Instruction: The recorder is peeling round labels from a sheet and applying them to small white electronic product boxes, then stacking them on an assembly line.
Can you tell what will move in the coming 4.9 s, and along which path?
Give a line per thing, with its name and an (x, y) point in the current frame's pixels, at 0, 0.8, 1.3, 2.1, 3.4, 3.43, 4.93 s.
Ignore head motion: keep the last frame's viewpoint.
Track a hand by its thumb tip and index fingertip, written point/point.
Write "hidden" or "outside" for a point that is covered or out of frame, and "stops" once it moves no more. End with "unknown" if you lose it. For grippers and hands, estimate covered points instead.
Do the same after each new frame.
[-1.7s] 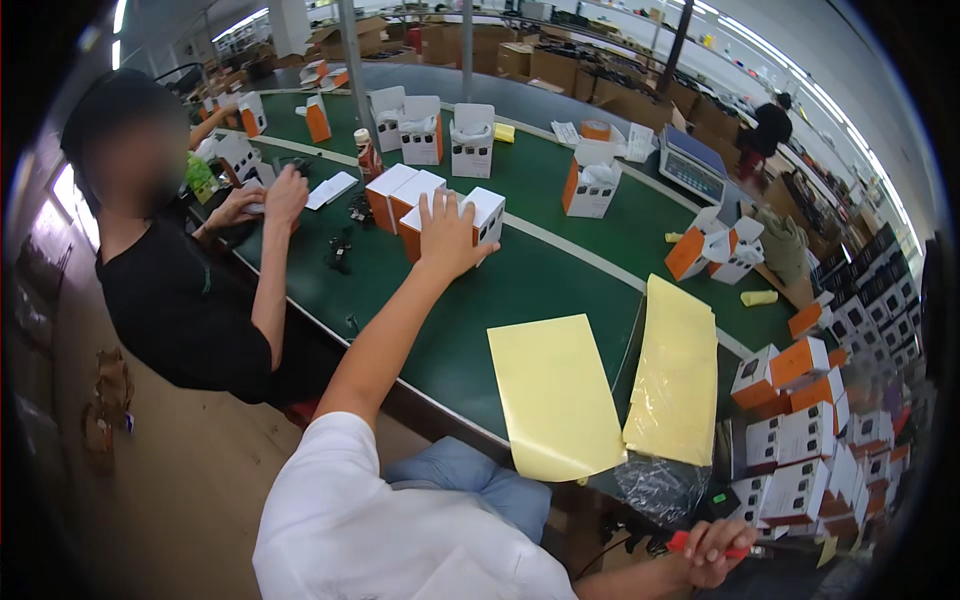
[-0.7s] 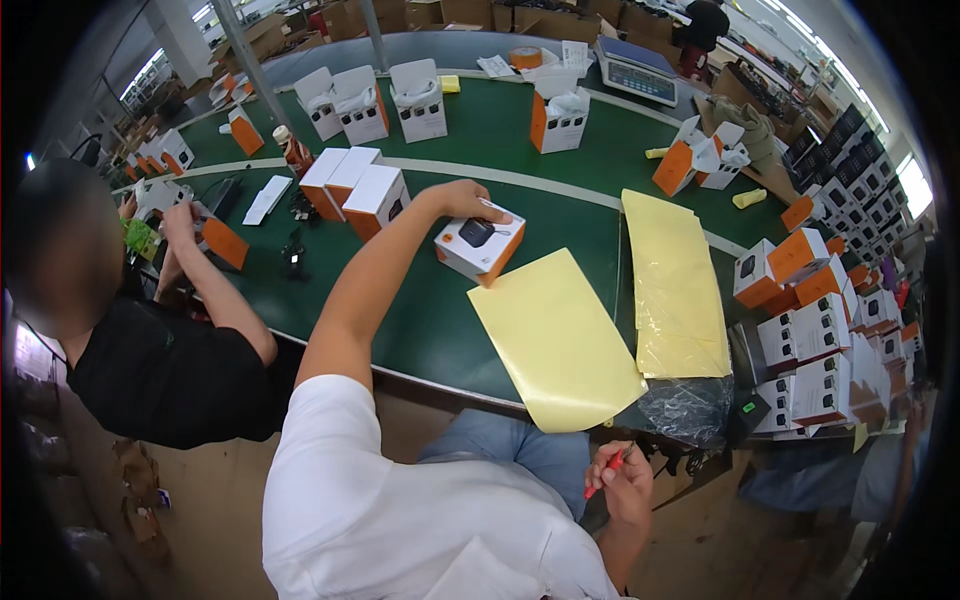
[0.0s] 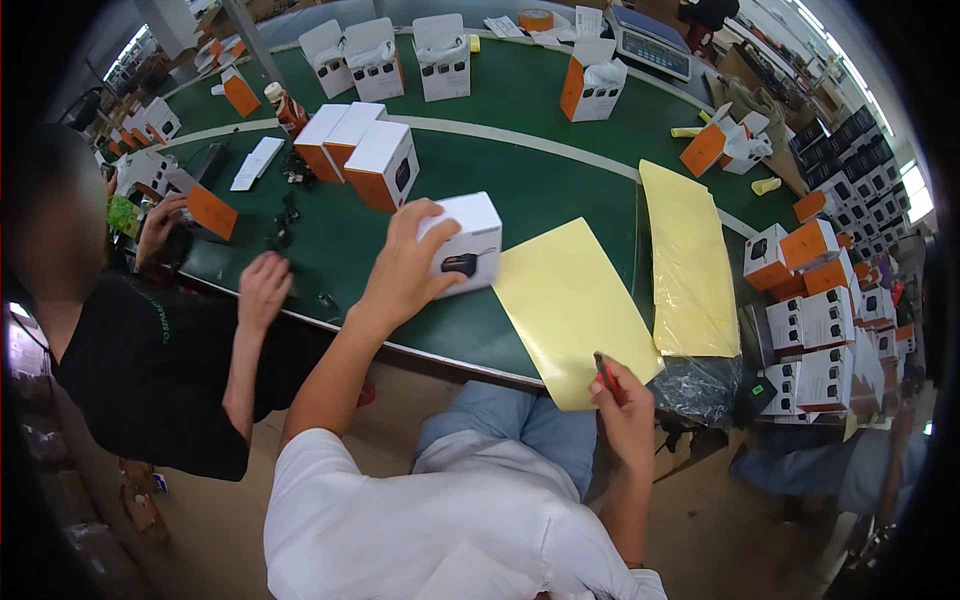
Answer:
white and orange product box: (462, 244) (426, 238) (426, 238) (426, 238) (470, 299) (472, 306) (457, 275)
red utility knife: (609, 378) (618, 328) (599, 301) (597, 302) (610, 339) (607, 339) (617, 363)
yellow label sheet: (576, 312) (558, 323) (552, 325) (548, 326) (491, 337) stops
left hand: (459, 283)/(455, 230) (554, 318)/(572, 267) (560, 328)/(571, 286) (560, 329)/(570, 287) (450, 306)/(452, 254) (455, 319)/(459, 266) (452, 309)/(454, 264)
right hand: (598, 382)/(598, 359) (619, 328)/(615, 318) (592, 299)/(591, 292) (576, 303)/(587, 297) (580, 337)/(590, 328) (576, 337)/(586, 327) (583, 362)/(593, 353)

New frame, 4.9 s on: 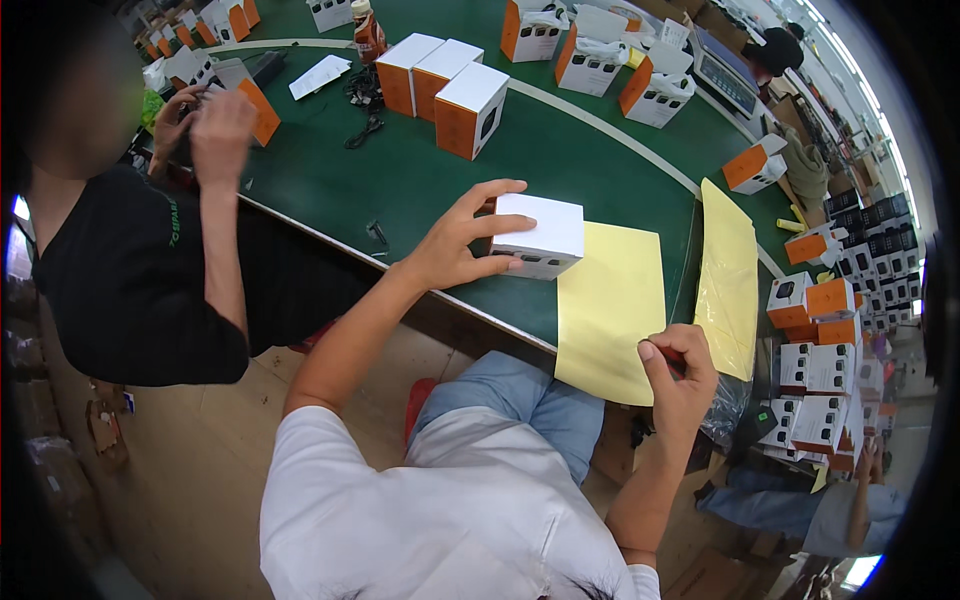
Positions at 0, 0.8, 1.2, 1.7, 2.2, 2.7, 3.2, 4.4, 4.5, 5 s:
white and orange product box: (537, 235) (556, 294) (557, 304) (557, 305) (553, 309) (557, 308) (493, 178) stops
red utility knife: (674, 358) (647, 322) (634, 303) (629, 298) (606, 343) (623, 325) (693, 328) (653, 310) stops
left hand: (519, 270)/(538, 224) (537, 311)/(553, 266) (541, 321)/(557, 275) (542, 325)/(559, 278) (542, 327)/(557, 281) (545, 328)/(560, 285) (551, 260)/(558, 229) (615, 310)/(650, 266) (614, 310)/(650, 266) (610, 324)/(651, 263)
right hand: (641, 351)/(653, 344) (613, 316)/(629, 307) (604, 297)/(619, 296) (611, 295)/(624, 292) (580, 314)/(588, 297) (587, 323)/(597, 297) (682, 330)/(684, 305) (647, 308)/(645, 300) (644, 307)/(645, 300) (637, 302)/(646, 304)

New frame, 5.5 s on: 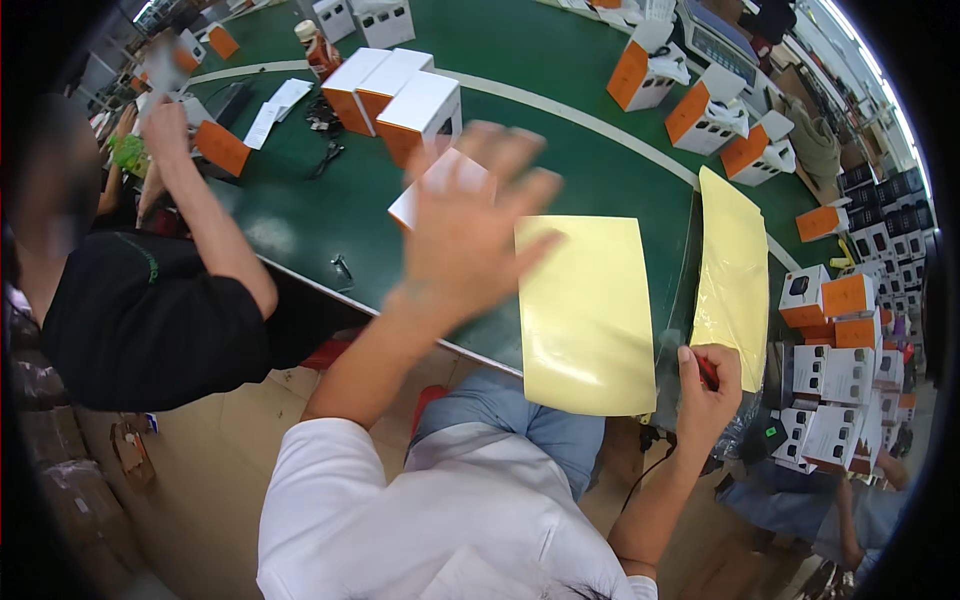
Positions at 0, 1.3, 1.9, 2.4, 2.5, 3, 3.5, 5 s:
white and orange product box: (435, 192) (532, 329) (629, 320) (861, 370) (885, 370) (897, 368) hidden hidden
red utility knife: (705, 369) (622, 377) (687, 416) (668, 487) (664, 489) (655, 499) (676, 495) (658, 399)
left hand: (554, 246)/(566, 187) (481, 295)/(508, 268) (614, 331)/(627, 252) (844, 379)/(877, 357) (876, 379)/(901, 351) (883, 400)/(903, 356) (747, 321)/(762, 300) (557, 372)/(595, 346)
right hand: (682, 352)/(692, 352) (572, 373)/(616, 371) (672, 395)/(683, 387) (661, 470)/(669, 464) (658, 474)/(663, 468) (652, 484)/(657, 479) (672, 487)/(688, 473) (646, 400)/(649, 378)

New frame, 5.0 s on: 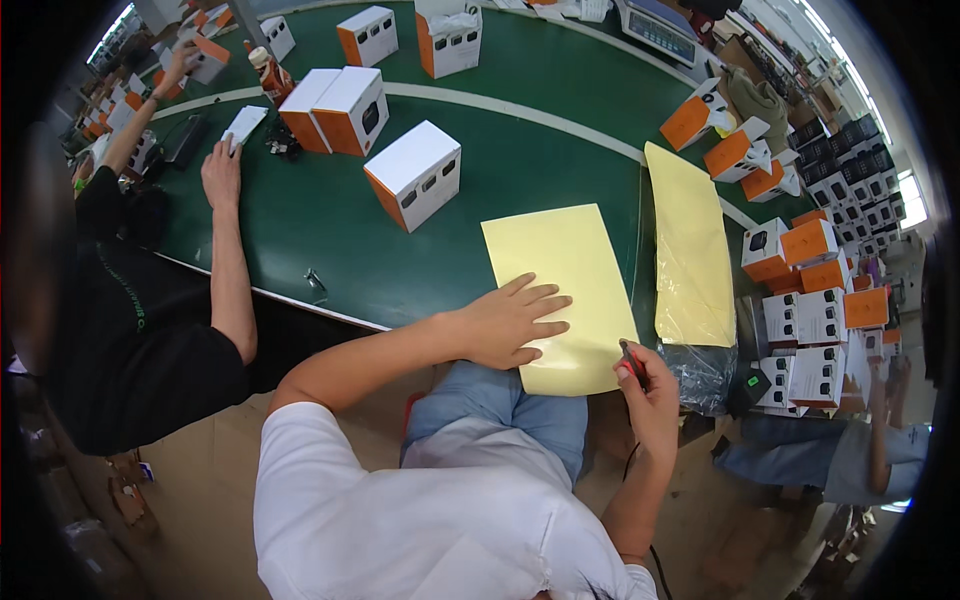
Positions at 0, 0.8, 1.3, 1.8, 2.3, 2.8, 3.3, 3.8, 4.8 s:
white and orange product box: (414, 175) (414, 175) (414, 175) (414, 175) (414, 175) (481, 266) (510, 313) (507, 327) (504, 330)
red utility knife: (634, 364) (556, 287) (553, 286) (554, 286) (624, 310) (629, 345) (587, 318) (579, 312) (564, 313)
yellow label sheet: (566, 297) (550, 279) (543, 276) (545, 275) (526, 271) stops
left hand: (533, 354)/(566, 324) (504, 300)/(549, 246) (505, 299)/(551, 247) (516, 309)/(555, 245) (496, 257)/(510, 205) (464, 283)/(468, 238) (496, 332)/(511, 287) (498, 344)/(512, 295) (500, 348)/(513, 300)
right hand: (623, 368)/(623, 346) (550, 289)/(548, 280) (539, 291)/(546, 284) (529, 287)/(548, 285) (596, 302)/(610, 308) (593, 336)/(612, 336) (545, 312)/(568, 309) (554, 311)/(576, 304) (544, 317)/(565, 288)

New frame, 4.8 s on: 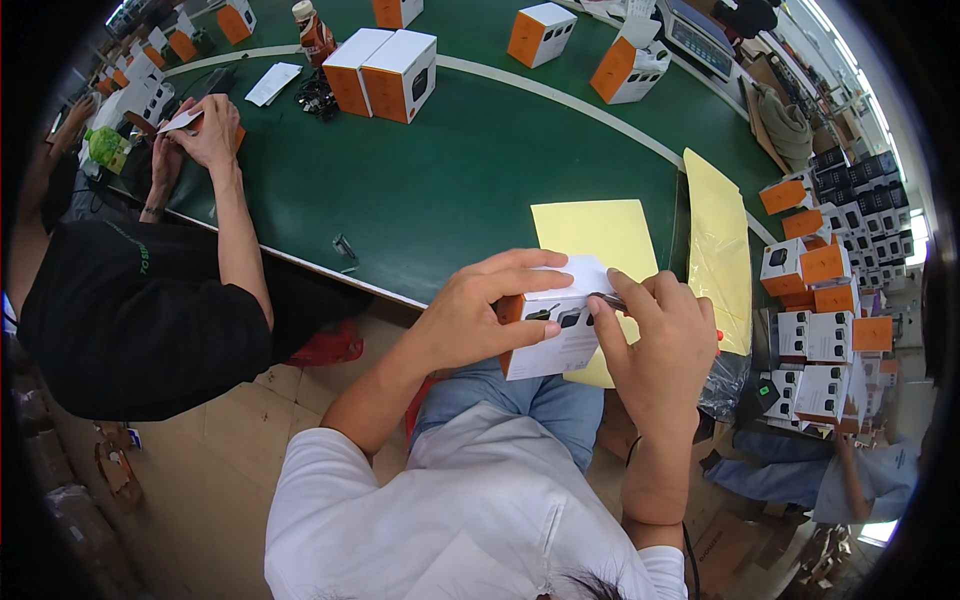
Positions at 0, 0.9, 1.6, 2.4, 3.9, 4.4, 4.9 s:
white and orange product box: (555, 315) (552, 331) (547, 326) (456, 189) stops
red utility knife: (618, 303) (640, 280) (608, 333) (683, 380) (650, 278) stops
yellow label sheet: (598, 244) (598, 244) (598, 244) (598, 244) (597, 302) (638, 440) (605, 455)
left hand: (548, 332)/(565, 285) (543, 344)/(559, 296) (538, 343)/(554, 289) (563, 301)/(578, 279) (536, 360)/(550, 321) (558, 423)/(582, 412) (558, 449)/(580, 436)
right hand: (598, 305)/(620, 278) (597, 311)/(648, 278) (591, 327)/(598, 309) (678, 375)/(690, 347) (600, 395)/(625, 362) (638, 445)/(641, 380) (587, 418)/(585, 398)

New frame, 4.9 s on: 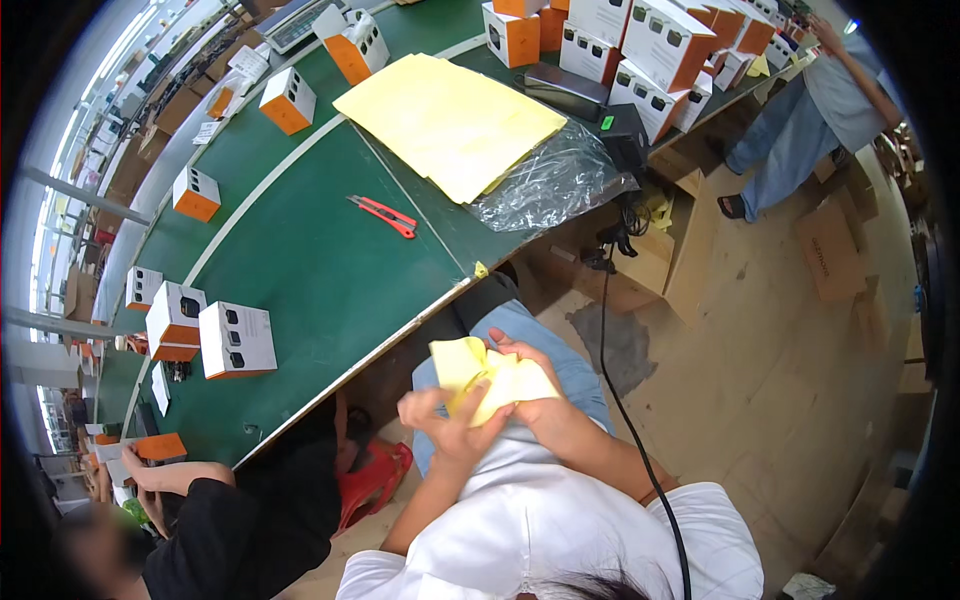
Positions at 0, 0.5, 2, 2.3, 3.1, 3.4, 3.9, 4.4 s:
yellow label sheet: (489, 379) (470, 361) hidden hidden hidden hidden hidden hidden
yellow label sheet: hidden hidden (452, 119) (452, 119) (480, 130) (469, 121) outside (273, 256)
stack of yellow sheets with plastic wrap: (462, 132) (462, 132) (462, 132) (462, 132) (497, 145) (489, 138) stops
left hand: (500, 397)/(472, 381) (468, 345)/(464, 343) (513, 318)/(515, 307) (354, 99)/(326, 100) (436, 130)/(426, 118) (410, 98)/(407, 97) (193, 49)/(195, 41) (363, 346)/(355, 330)
right hand: (499, 347)/(487, 333) (503, 330)/(488, 319) (655, 249)/(668, 235) (596, 371)/(595, 376) (513, 230)/(563, 177) (518, 235)/(562, 185) (582, 260)/(597, 190) (796, 264)/(764, 256)

